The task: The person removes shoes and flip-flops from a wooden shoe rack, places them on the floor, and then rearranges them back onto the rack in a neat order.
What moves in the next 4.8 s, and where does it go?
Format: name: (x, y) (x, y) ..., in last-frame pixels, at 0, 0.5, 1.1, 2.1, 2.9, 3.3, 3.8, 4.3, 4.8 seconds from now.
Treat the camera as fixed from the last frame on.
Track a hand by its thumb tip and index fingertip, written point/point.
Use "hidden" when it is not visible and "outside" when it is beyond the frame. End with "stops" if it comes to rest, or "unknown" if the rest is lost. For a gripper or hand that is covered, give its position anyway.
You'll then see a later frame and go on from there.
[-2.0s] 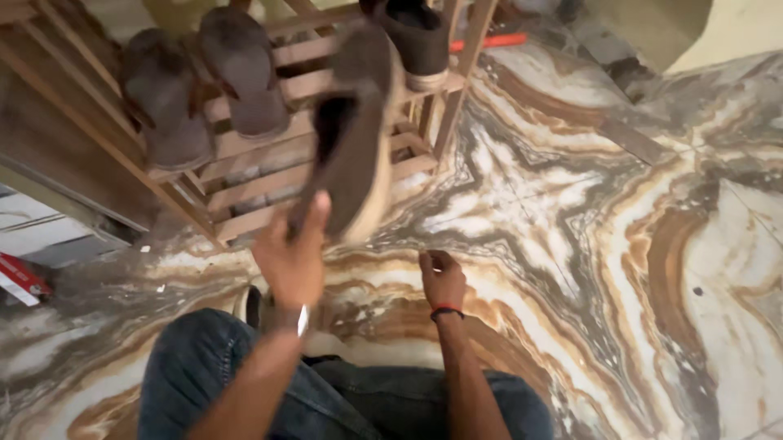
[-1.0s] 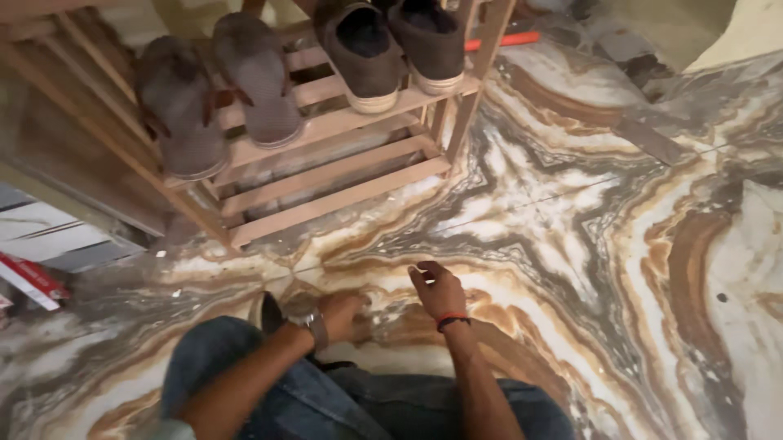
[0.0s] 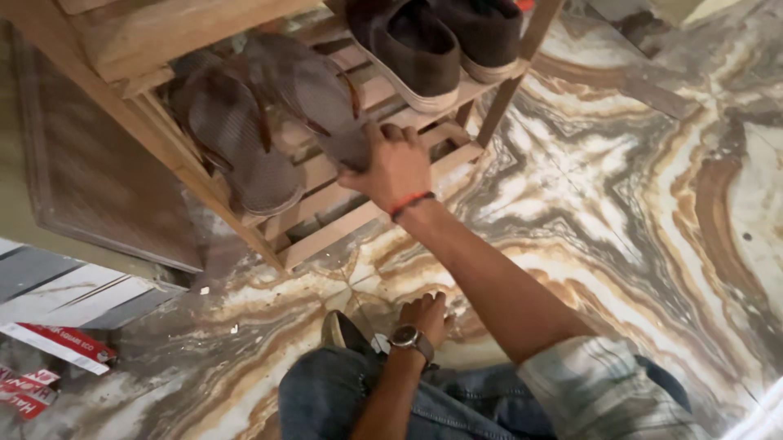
brown flip-flop: (312, 100) (480, 254) (444, 144) (446, 138) stops
brown flip-flop: (235, 134) (235, 134) (235, 134) (235, 134) (246, 134) (297, 206) (402, 288) (381, 169) (389, 160)
left hand: (452, 319)/(439, 304) (451, 323)/(436, 307) (454, 325)/(441, 310) (448, 303)/(435, 283) (321, 181)/(273, 171) (345, 285)/(325, 280) (419, 336)/(417, 326) (423, 201)/(382, 190) (435, 190)/(393, 173)
right hand: (344, 172)/(368, 131) (504, 308)/(498, 299) (446, 170)/(465, 143) (475, 297)/(481, 283) (494, 296)/(494, 279) (508, 278)/(507, 267) (547, 253)/(543, 248) stops

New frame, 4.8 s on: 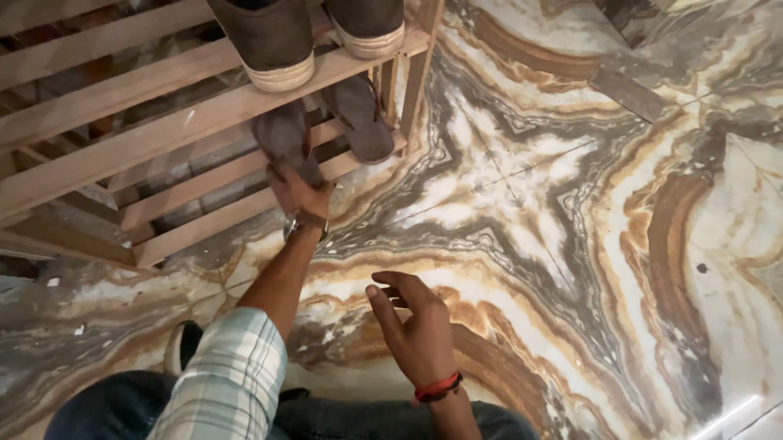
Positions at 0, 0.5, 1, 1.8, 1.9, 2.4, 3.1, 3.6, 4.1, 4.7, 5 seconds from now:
brown slip-on shoe with cream sole: (263, 31) (263, 31) (263, 31) (231, 33) (257, 68) (235, 250) (129, 197) stops
brown slip-on shoe with cream sole: (365, 20) (365, 20) (365, 20) (365, 20) (365, 20) (365, 20) (365, 20) (365, 20) outside (306, 80) (255, 278)
brown flip-flop: (288, 141) (302, 136) (285, 135) stops
left hand: (333, 182)/(276, 157) (340, 172)/(294, 143) (315, 360)/(309, 326) (328, 367)/(331, 321) (328, 370)/(331, 326) (339, 377)/(335, 358) (337, 362)/(337, 335) (318, 371)/(314, 340) (377, 73)/outside (311, 175)/(277, 143) (217, 394)/(193, 382)
right hand: (371, 289)/(377, 275) (351, 295)/(358, 283) (326, 296)/(335, 284) (260, 94)/(288, 74) (296, 165)/(323, 148) (274, 306)/(289, 288) (175, 254)/(186, 229) (342, 303)/(351, 288) (337, 295)/(346, 278) (345, 287)/(351, 277) (350, 278)/(359, 268)

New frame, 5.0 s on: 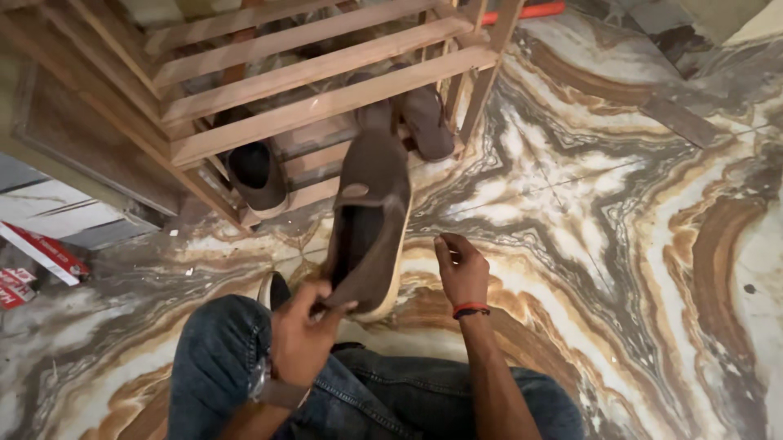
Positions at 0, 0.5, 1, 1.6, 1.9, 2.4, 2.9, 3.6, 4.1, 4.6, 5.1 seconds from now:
brown slip-on shoe with cream sole: (368, 226) (322, 144) (329, 142) stops
brown flip-flop: (374, 112) (374, 112) (374, 112) (374, 112) (374, 112) (374, 112) (386, 129) (293, 99) (182, 75) (199, 73) (199, 73)
left hand: (344, 299)/(329, 287) (329, 191)/(313, 176) (379, 305)/(378, 283) (380, 305)/(376, 285) (372, 296)/(380, 278) (388, 293)/(387, 274) (395, 293)/(392, 274) (397, 294)/(394, 275) (402, 277)/(402, 258) (387, 294)/(380, 281) (383, 310)/(376, 295)
right hand: (438, 239)/(444, 235) (428, 250)/(431, 245) (414, 263)/(422, 254) (401, 286)/(408, 275) (401, 288)/(410, 281) (402, 207)/(417, 195) (388, 171)/(405, 147) (306, 205)/(330, 174) (176, 152)/(199, 91) (425, 281)/(433, 272) (418, 264)/(425, 250)

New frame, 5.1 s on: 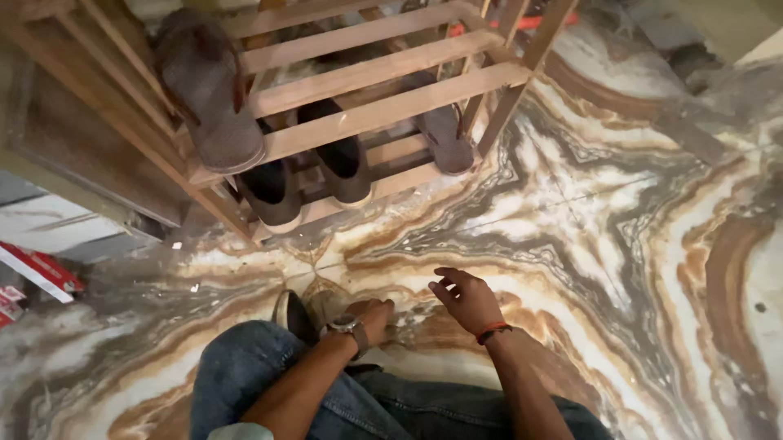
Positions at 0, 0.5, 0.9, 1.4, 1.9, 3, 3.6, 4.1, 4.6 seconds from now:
brown flip-flop: (442, 132) (442, 132) (442, 132) (441, 139) (439, 163) (290, 62) stops
left hand: (392, 332)/(383, 316) (399, 325)/(392, 311) (402, 324)/(399, 303) (412, 319)/(405, 300) (415, 315)/(412, 294) (406, 311)/(412, 287) (390, 319)/(383, 305) stops
right hand: (432, 288)/(437, 272) (428, 297)/(434, 282) (426, 305)/(432, 289) (439, 176)/(461, 152) (437, 206)/(455, 191) (275, 131)/(301, 97) (411, 311)/(415, 293) (403, 317)/(410, 302) (402, 316)/(409, 302)

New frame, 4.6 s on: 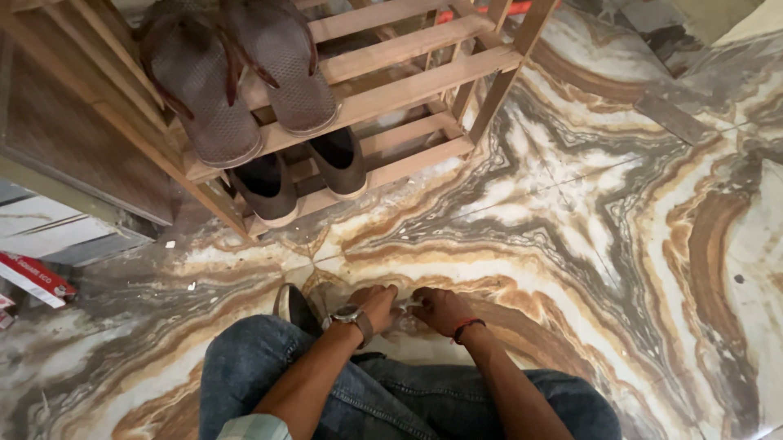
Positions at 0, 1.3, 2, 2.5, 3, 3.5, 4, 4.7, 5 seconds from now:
brown slip-on shoe with cream sole: (335, 156) (335, 156) (335, 156) (335, 156) (335, 156) (335, 156) (343, 155) (382, 199) (421, 256)
left hand: (400, 311)/(391, 300) (397, 311)/(388, 297) (395, 300)/(387, 294) (404, 296)/(396, 284) (408, 290)/(403, 251) (398, 304)/(386, 275) (374, 188)/(321, 161) (386, 239)/(372, 241) (411, 317)/(403, 297)
right hand: (411, 310)/(416, 296) (421, 298)/(426, 277) (419, 300)/(425, 282) (413, 299)/(416, 285) (429, 273)/(450, 243) (434, 272)/(456, 240) (429, 276)/(448, 242) (434, 270)/(454, 245) (440, 281)/(445, 263)

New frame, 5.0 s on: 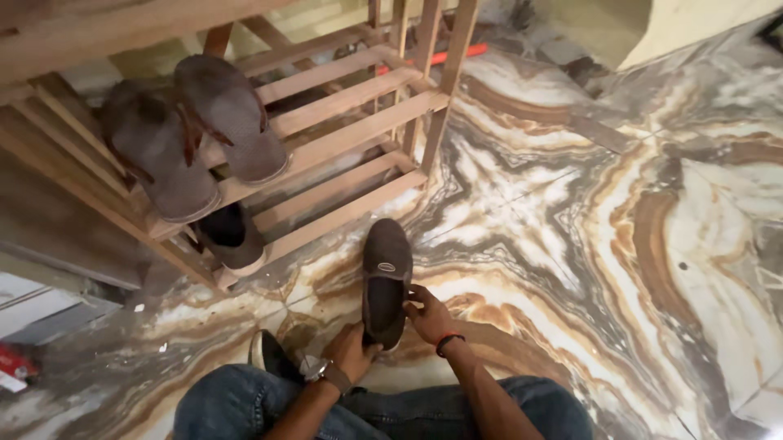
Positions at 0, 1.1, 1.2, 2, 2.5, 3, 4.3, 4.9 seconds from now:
brown slip-on shoe with cream sole: (387, 281) (399, 264) (394, 262) (381, 275) (387, 274) (388, 268) (404, 273) (400, 116)
left hand: (382, 341)/(373, 322) (377, 312)/(369, 294) (381, 316)/(373, 301) (391, 324)/(369, 303) (390, 324)/(371, 307) (389, 324)/(368, 312) (400, 336)/(390, 327) (403, 334)/(394, 322)
right hand: (407, 302)/(410, 284) (429, 293)/(441, 290) (421, 299)/(434, 289) (404, 351)/(406, 325) (401, 331)/(415, 312) (396, 330)/(415, 300) (430, 316)/(439, 309) (440, 189)/(454, 185)

